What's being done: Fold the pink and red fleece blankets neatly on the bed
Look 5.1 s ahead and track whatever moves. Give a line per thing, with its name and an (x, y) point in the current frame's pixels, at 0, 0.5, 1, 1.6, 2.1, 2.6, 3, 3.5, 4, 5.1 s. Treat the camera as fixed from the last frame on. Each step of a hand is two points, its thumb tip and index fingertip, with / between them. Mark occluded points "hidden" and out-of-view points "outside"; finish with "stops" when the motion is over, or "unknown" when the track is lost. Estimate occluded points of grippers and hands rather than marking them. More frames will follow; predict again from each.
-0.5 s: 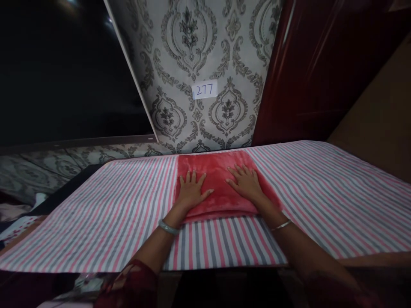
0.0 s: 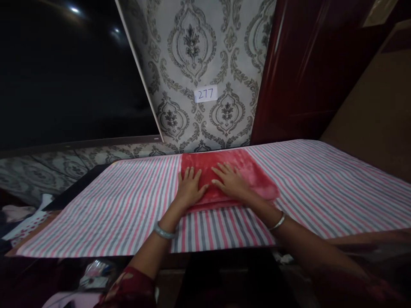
left hand: (207, 185)/(200, 171) (205, 192)/(198, 178) (210, 158)/(203, 150) (209, 161)/(201, 156) (210, 163)/(202, 157) (206, 182)/(200, 171) (210, 187)/(200, 171) (209, 185)/(200, 170) (211, 196)/(208, 182) (205, 206)/(205, 186)
right hand: (213, 181)/(213, 169) (210, 191)/(209, 177) (233, 158)/(234, 152) (235, 163)/(237, 157) (236, 162)/(237, 156) (236, 162)/(238, 155) (229, 187)/(229, 174) (230, 186)/(229, 174) (222, 209)/(216, 192) (250, 193)/(247, 178)

